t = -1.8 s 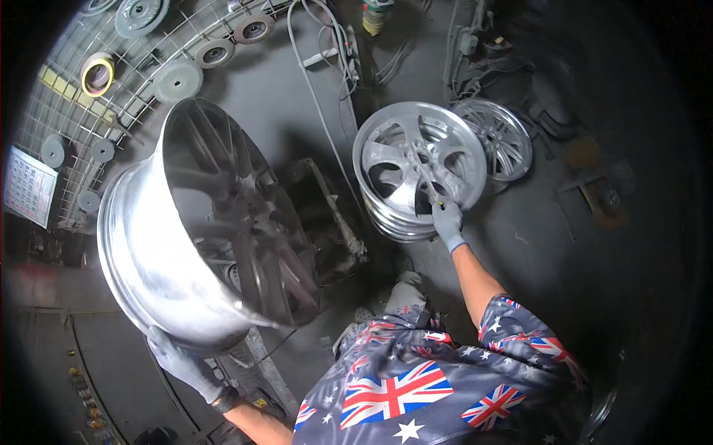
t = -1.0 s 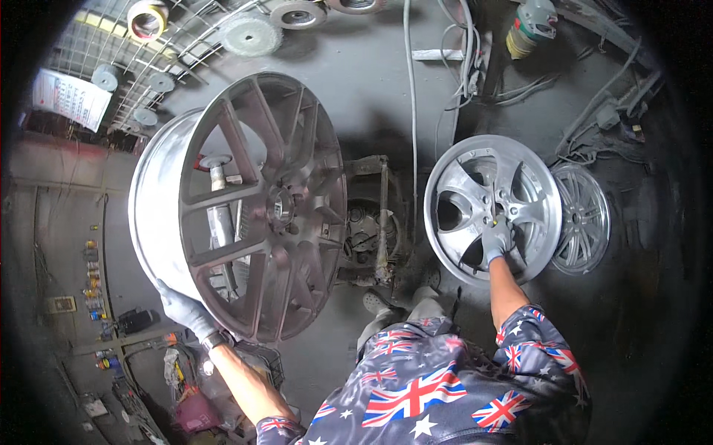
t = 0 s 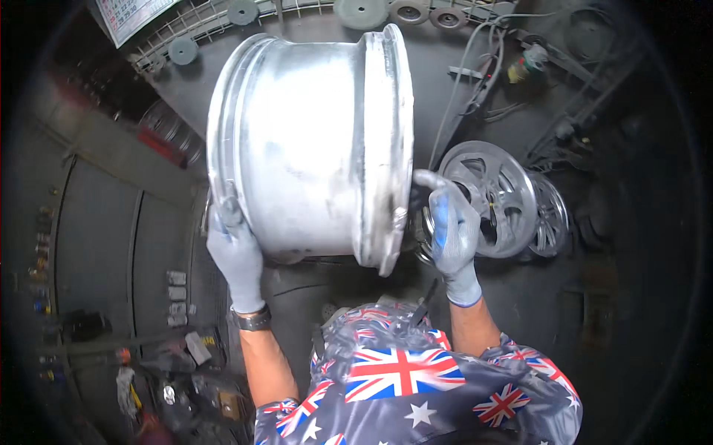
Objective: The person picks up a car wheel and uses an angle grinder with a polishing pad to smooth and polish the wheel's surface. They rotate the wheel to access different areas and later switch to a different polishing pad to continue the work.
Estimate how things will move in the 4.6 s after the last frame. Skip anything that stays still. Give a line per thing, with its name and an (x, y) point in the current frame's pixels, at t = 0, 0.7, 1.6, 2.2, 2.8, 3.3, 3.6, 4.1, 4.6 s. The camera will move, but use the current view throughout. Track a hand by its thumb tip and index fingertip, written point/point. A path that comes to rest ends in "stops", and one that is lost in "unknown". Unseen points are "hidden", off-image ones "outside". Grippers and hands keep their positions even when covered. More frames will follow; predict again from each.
large silver multi-spoke alloy wheel: (312, 150) (335, 149) (325, 125) (301, 151) (333, 167) (311, 153) (273, 175) (261, 184) (257, 182)
left hand: (229, 200)/(236, 199) (259, 211)/(265, 207) (390, 192)/(435, 132) (377, 165)/(395, 116) (399, 104)/(387, 66) (314, 47)/(301, 44) (247, 76)/(244, 90) (236, 95)/(230, 106) (242, 141)/(219, 137)
right hand: (435, 191)/(421, 176) (388, 260)/(392, 280) (369, 268)/(381, 270) (360, 283)/(367, 279) (417, 256)/(406, 263) (453, 140)/(460, 176) (408, 76)/(436, 103) (404, 81)/(436, 106) (370, 134)/(393, 134)

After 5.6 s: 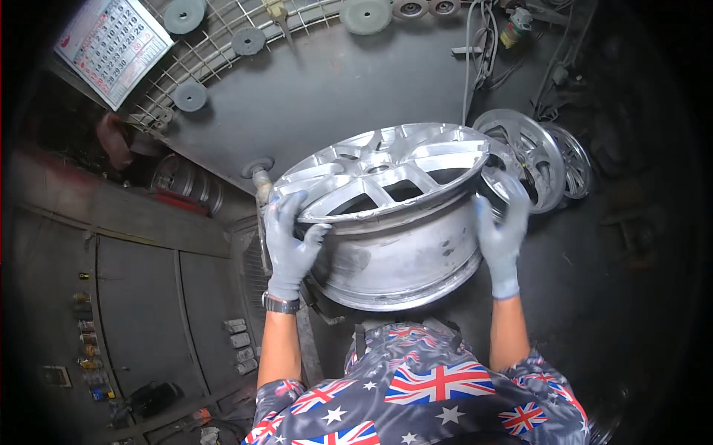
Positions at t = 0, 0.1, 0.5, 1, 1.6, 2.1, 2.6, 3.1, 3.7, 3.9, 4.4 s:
large silver multi-spoke alloy wheel: (384, 217) (387, 213) (391, 214) (375, 177) (384, 173) (418, 122) (362, 146) (339, 166) (363, 161) (374, 167) (371, 166)
left hand: (333, 224)/(306, 201) (344, 226)/(323, 198) (390, 219)/(371, 214) (346, 139)/(335, 133) (350, 119)/(334, 132) (325, 106)/(313, 115) (261, 168)/(267, 175) (280, 252)/(271, 241) (339, 260)/(342, 258) (346, 260)/(352, 268) (282, 180)/(285, 177)
right hand: (481, 199)/(502, 175) (505, 218)/(517, 206) (471, 255)/(455, 244) (519, 193)/(527, 172) (508, 138)/(516, 121) (490, 99)/(483, 89) (403, 74)/(395, 52) (413, 208)/(415, 161) (436, 221)/(442, 219) (452, 217)/(451, 207) (451, 233)/(452, 222)

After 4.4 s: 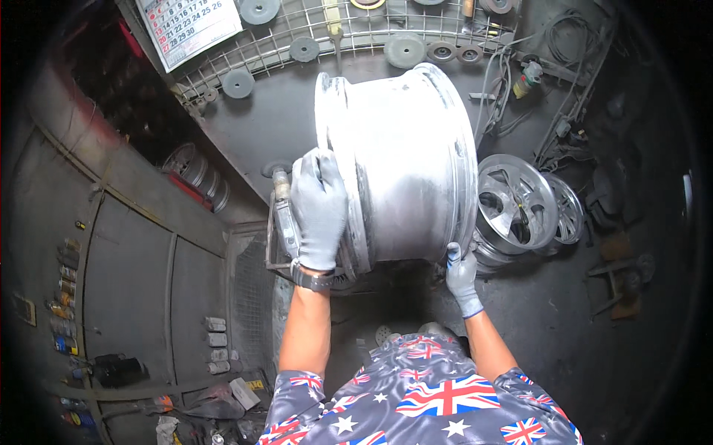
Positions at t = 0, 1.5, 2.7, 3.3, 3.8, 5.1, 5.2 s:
large silver multi-spoke alloy wheel: (396, 169) (370, 172) (384, 168) (389, 176) (399, 157) stops
green and silver angle grinder: (527, 79) (527, 79) (554, 82) (590, 239) (533, 261) (415, 168) (409, 166)
left hand: (328, 157)/(327, 158) (286, 211)/(276, 221) (303, 211)/(296, 217) (313, 152)/(315, 155) (487, 303)/(460, 262) (404, 222)/(400, 209) (407, 214)/(401, 197)
right hand: (452, 244)/(452, 238) (534, 116)/(538, 114) (554, 77)/(547, 73) (592, 241)/(580, 221) (552, 252)/(524, 244) (425, 214)/(433, 160) (418, 213)/(430, 157)

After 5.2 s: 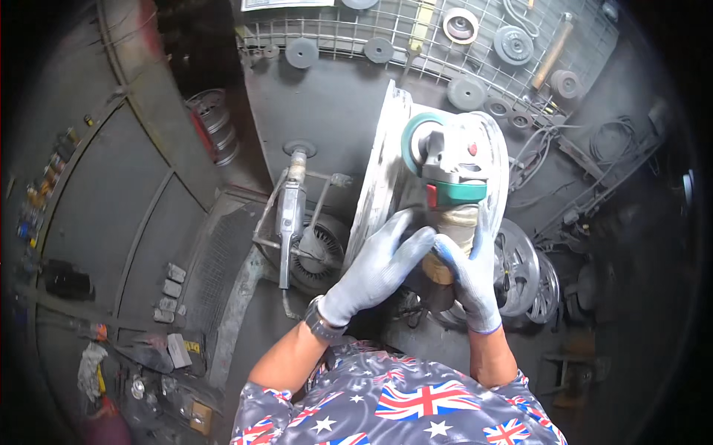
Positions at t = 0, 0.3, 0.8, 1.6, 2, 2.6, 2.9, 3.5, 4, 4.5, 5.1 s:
green and silver angle grinder: (450, 200) (449, 193) (434, 189) (428, 185) (428, 187) (430, 186) (433, 187) (434, 187) (436, 186) (435, 186) (437, 180)
left hand: (429, 242)/(423, 224) (456, 216)/(455, 191) (447, 211)/(441, 184) (443, 214)/(437, 192) (444, 217)/(439, 195) (445, 213)/(441, 195) (447, 221)/(439, 196) (446, 220)/(437, 194) (448, 217)/(439, 193) (451, 221)/(438, 191) (444, 211)/(446, 185)
right hand: (439, 245)/(464, 199) (440, 240)/(469, 196) (433, 229)/(458, 187) (431, 232)/(448, 192) (431, 234)/(444, 192) (432, 232)/(446, 193) (432, 234)/(448, 195) (433, 235)/(447, 195) (432, 235)/(450, 197) (436, 230)/(450, 193) (435, 225)/(452, 190)

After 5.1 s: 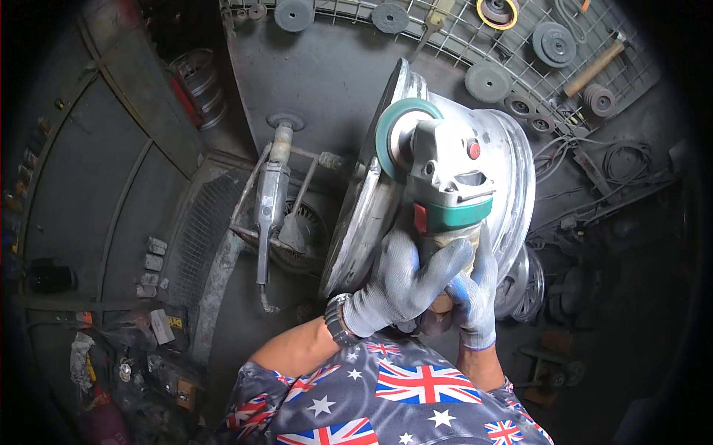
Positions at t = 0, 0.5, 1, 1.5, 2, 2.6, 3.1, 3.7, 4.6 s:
green and silver angle grinder: (447, 204) (445, 200) (444, 203) (446, 209) (447, 211) (445, 214) (445, 214) (442, 218) (448, 213)
left hand: (451, 254)/(460, 221) (454, 260)/(458, 221) (449, 254)/(458, 225) (457, 261)/(455, 229) (454, 269)/(451, 232) (452, 266)/(449, 230) (452, 270)/(449, 228) (449, 272)/(447, 228) (453, 267)/(452, 226)
right hand: (438, 269)/(462, 214) (443, 263)/(465, 206) (439, 272)/(462, 211) (432, 279)/(461, 219) (432, 282)/(462, 223) (432, 282)/(460, 226) (429, 286)/(458, 226) (428, 289)/(455, 230) (431, 281)/(461, 226)

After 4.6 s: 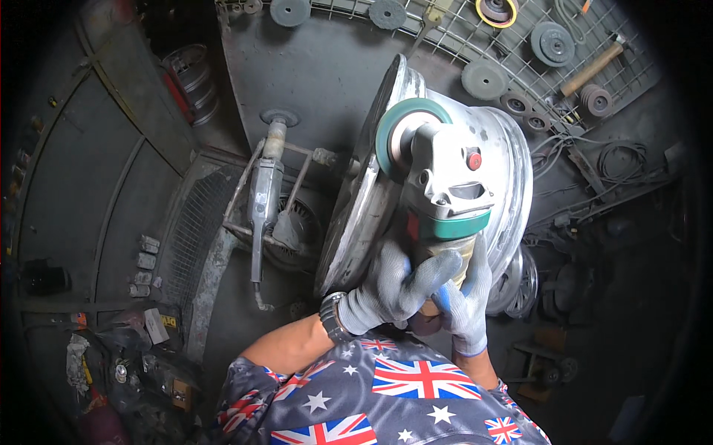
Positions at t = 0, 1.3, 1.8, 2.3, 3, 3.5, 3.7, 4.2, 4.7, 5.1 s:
left hand: (452, 266)/(450, 224) (458, 252)/(449, 212) (457, 256)/(449, 221) (454, 262)/(448, 227) (452, 263)/(449, 227) (448, 270)/(445, 222) stops
right hand: (430, 280)/(459, 224) (438, 264)/(465, 208) (435, 269)/(464, 211) (436, 275)/(461, 216) (432, 280)/(461, 224) (430, 284)/(456, 229) stops

